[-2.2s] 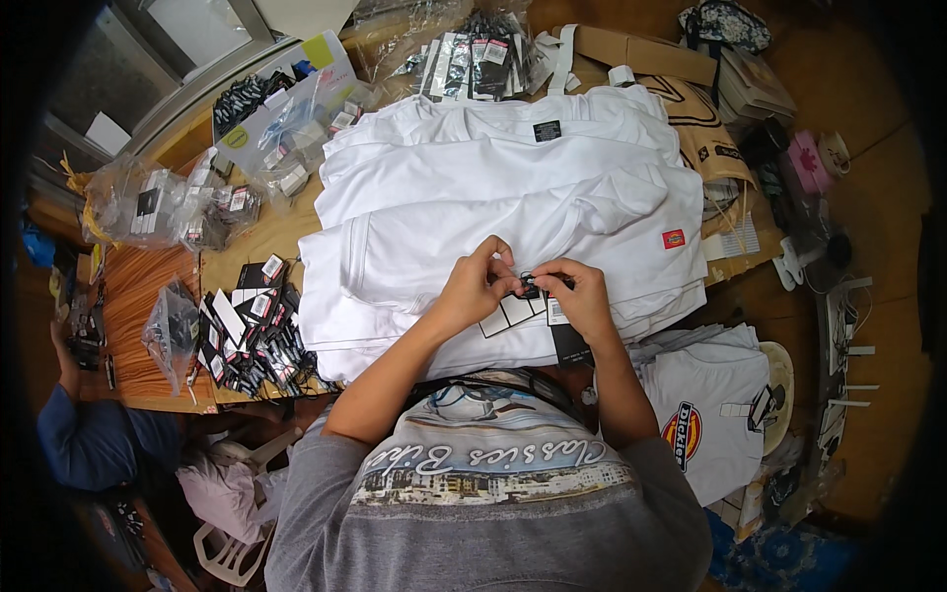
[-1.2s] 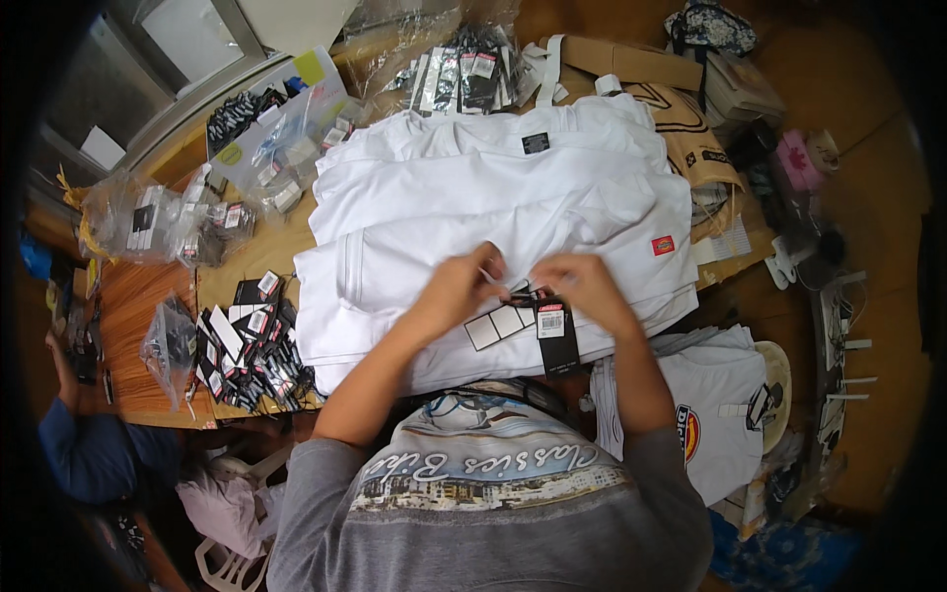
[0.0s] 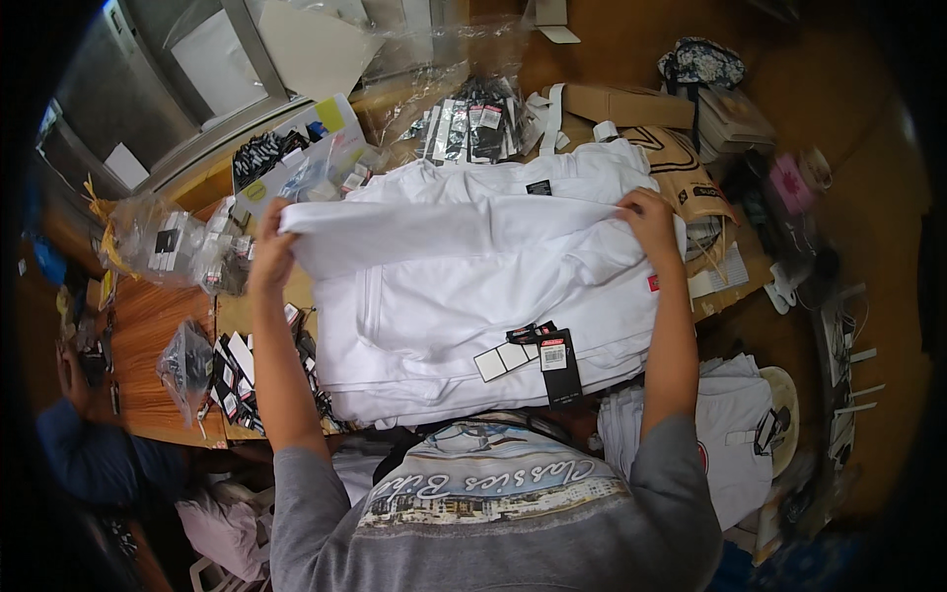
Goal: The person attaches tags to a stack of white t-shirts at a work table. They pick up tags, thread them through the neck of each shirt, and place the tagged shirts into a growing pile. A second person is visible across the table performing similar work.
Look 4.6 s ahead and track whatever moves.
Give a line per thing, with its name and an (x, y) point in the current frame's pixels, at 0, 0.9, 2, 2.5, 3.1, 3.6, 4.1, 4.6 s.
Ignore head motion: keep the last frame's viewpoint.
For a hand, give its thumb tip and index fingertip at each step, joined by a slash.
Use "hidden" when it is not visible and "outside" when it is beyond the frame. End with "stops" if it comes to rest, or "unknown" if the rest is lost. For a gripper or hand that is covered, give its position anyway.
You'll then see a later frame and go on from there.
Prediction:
white t-shirt with red hem label: (481, 266) (466, 307) (501, 311) stops
black and white hang tag set: hidden hidden (290, 290) (345, 261) (481, 218) (686, 226) (674, 286) (668, 280)
left hand: (309, 234)/(301, 217) (313, 348)/(309, 346) (318, 269)/(313, 257) (365, 209)/(360, 189) (518, 206)/(526, 190) (531, 223)/(533, 217) (542, 212)/(538, 199) (530, 215)/(523, 213)
right hand: (624, 220)/(621, 211) (682, 214)/(673, 195) (514, 284)/(501, 276) (377, 228)/(374, 209) (653, 154)/(646, 161) (666, 151)/(666, 131) (568, 200)/(570, 198) (552, 191)/(556, 190)

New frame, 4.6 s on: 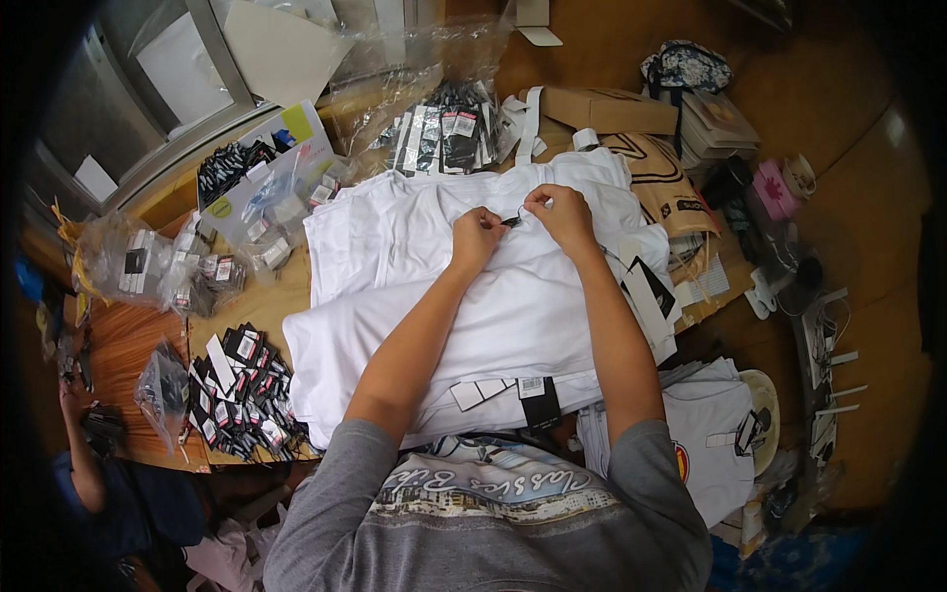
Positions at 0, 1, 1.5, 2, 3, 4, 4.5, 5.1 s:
white t-shirt with black neck label: (481, 232) (481, 232) (481, 232) (481, 232) (481, 232) (481, 232) (482, 247) (485, 278)
black and white hang tag set: (648, 296) (630, 286) (630, 287) (619, 289) (589, 303) (603, 304) (570, 293) (570, 293)
left hand: (504, 228)/(496, 226) (497, 215)/(501, 215) (491, 223)/(490, 224) (461, 200)/(462, 204) (509, 246)/(521, 220) (511, 268)/(513, 222) (358, 218)/(354, 204) (388, 335)/(391, 269)
right hand: (527, 205)/(531, 204) (505, 228)/(508, 236) (506, 226)/(509, 236) (521, 253)/(528, 238) (538, 250)/(534, 243) (531, 273)/(528, 269) (620, 201)/(616, 185) (632, 203)/(626, 190)

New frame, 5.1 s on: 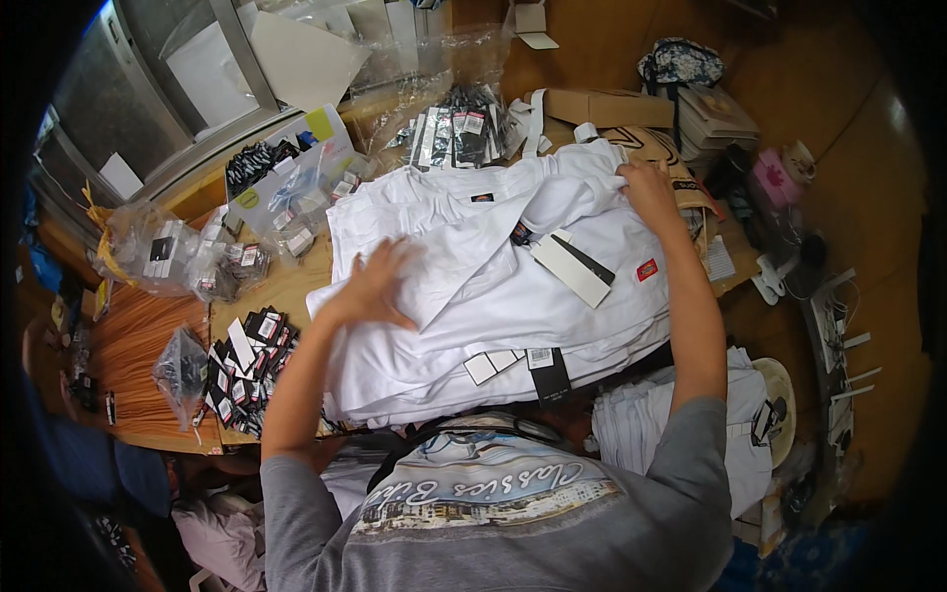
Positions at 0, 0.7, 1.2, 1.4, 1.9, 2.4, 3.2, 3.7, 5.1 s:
white t-shirt with black neck label: (496, 259) (522, 254) (527, 284) (529, 297) (555, 298) (525, 316) (537, 286) (533, 304) (682, 480)
black and white hang tag set: (525, 367) (525, 367) (525, 367) (525, 367) (499, 364) (469, 362) (498, 341) (521, 352) hidden
left hand: (405, 311)/(409, 250) (386, 259)/(399, 237) (480, 340)/(483, 274) (615, 327)/(645, 262) (537, 268)/(534, 239) (462, 254)/(448, 224) (597, 235)/(581, 196) (636, 305)/(643, 260) (743, 354)/(755, 350)
right hand: (631, 187)/(624, 175) (677, 255)/(673, 236) (678, 300)/(671, 288) (697, 293)/(688, 283) (685, 208)/(626, 219) (642, 295)/(634, 277) (695, 278)/(636, 275) (658, 309)/(643, 292) (776, 556)/(775, 548)

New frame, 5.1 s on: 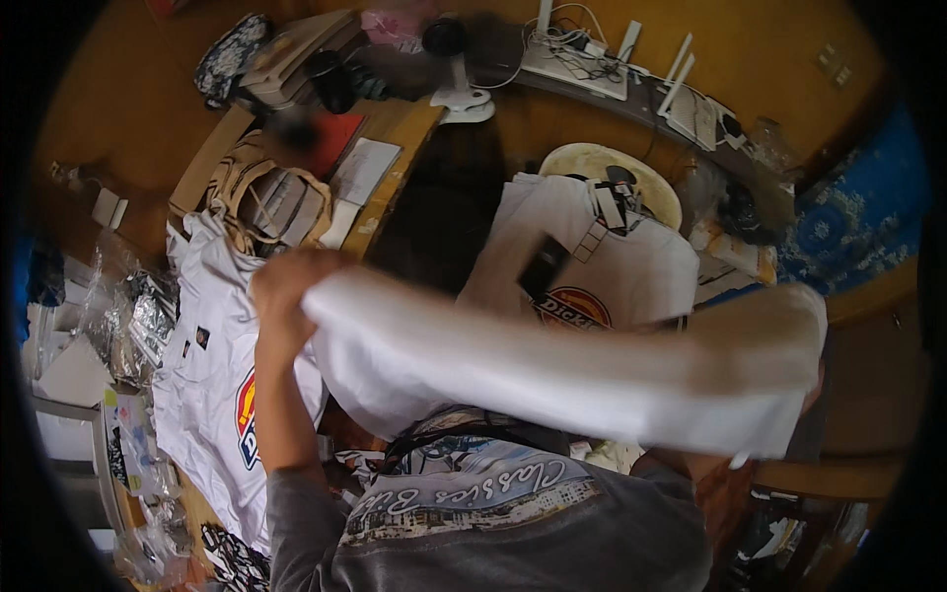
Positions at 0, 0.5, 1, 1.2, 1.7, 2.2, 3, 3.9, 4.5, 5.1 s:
white t-shirt with black neck label: (555, 363) (671, 238) (566, 296) (478, 362) (344, 397) stops
white Dickies logo t-shirt: (229, 385) (229, 385) (229, 385) (229, 385) (253, 389) (258, 374) (265, 385) stops
black and white hang tag set: hidden hidden hidden hidden hidden hidden (196, 533) (250, 410) (270, 434) (278, 415)
left hand: (339, 281)/(344, 261) (511, 164)/(538, 148) (475, 345)/(482, 331) (421, 373)/(419, 352) (197, 421)/(191, 426) (196, 418)/(171, 400) (203, 542)/(182, 528) (280, 446)/(249, 436) (237, 407)/(231, 398) (243, 409)/(244, 412)
right hand: (770, 314)/(759, 306) (816, 338)/(813, 320) (670, 336)/(682, 324) (566, 269)/(556, 256) (233, 260)/(229, 243) (231, 245)/(222, 217) (206, 353)/(193, 353) (232, 366)/(239, 356) (229, 360)/(230, 356) (211, 297)/(208, 292)

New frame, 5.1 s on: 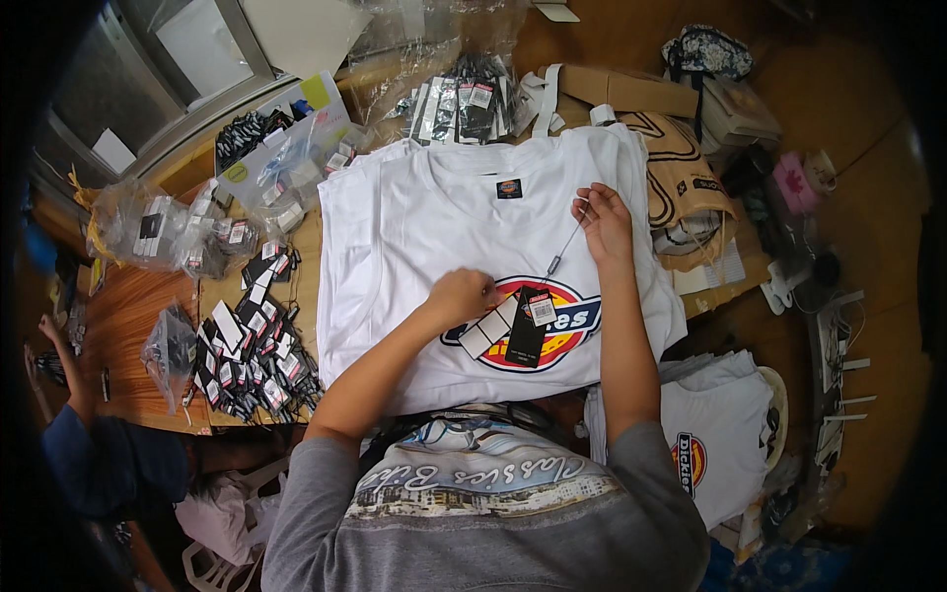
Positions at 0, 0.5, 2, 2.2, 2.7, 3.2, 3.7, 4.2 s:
black and white hang tag set: (518, 326) (523, 316) (525, 306) stops
left hand: (494, 285)/(487, 284) (504, 200)/(504, 193) (489, 202)/(487, 202) (492, 200)/(489, 201) (477, 193)/(471, 198) (501, 229)/(500, 230) (509, 246)/(505, 249) (510, 254)/(504, 254)
right hand: (590, 193)/(591, 186) (541, 194)/(543, 192) (508, 199)/(509, 205) (508, 197)/(509, 203) (520, 198)/(518, 200) (521, 242)/(523, 239) (511, 236)/(512, 238) (513, 244)/(512, 244)

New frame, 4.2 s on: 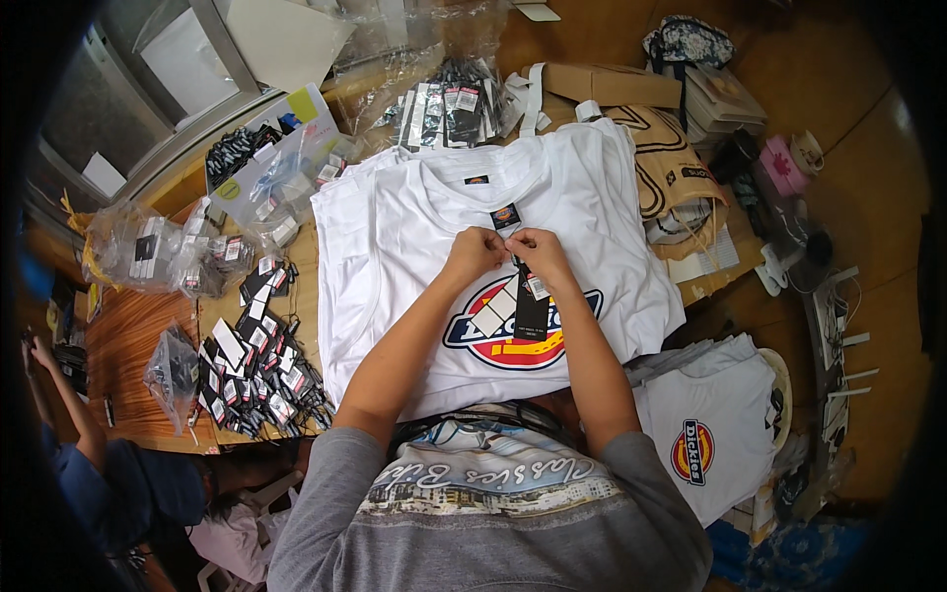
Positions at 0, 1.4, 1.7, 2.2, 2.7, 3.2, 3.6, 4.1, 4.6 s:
white Dickies logo t-shirt: (500, 278) (500, 278) (500, 278) (500, 278) (500, 278) (484, 277) (485, 272) (487, 327) (485, 321)
left hand: (505, 254)/(500, 255) (506, 248)/(504, 241) (506, 249)/(504, 243) (502, 260)/(508, 249) (492, 249)/(486, 243) (342, 193)/(340, 176) (353, 213)/(345, 203) (313, 335)/(318, 326) (297, 287)/(287, 289)
right hand: (508, 244)/(507, 245) (513, 265)/(521, 255) (512, 266)/(519, 255) (510, 266)/(523, 245) (526, 249)/(524, 232) (580, 153)/(592, 132) (616, 166)/(630, 150) (691, 283)/(682, 274) (581, 282)/(588, 245)

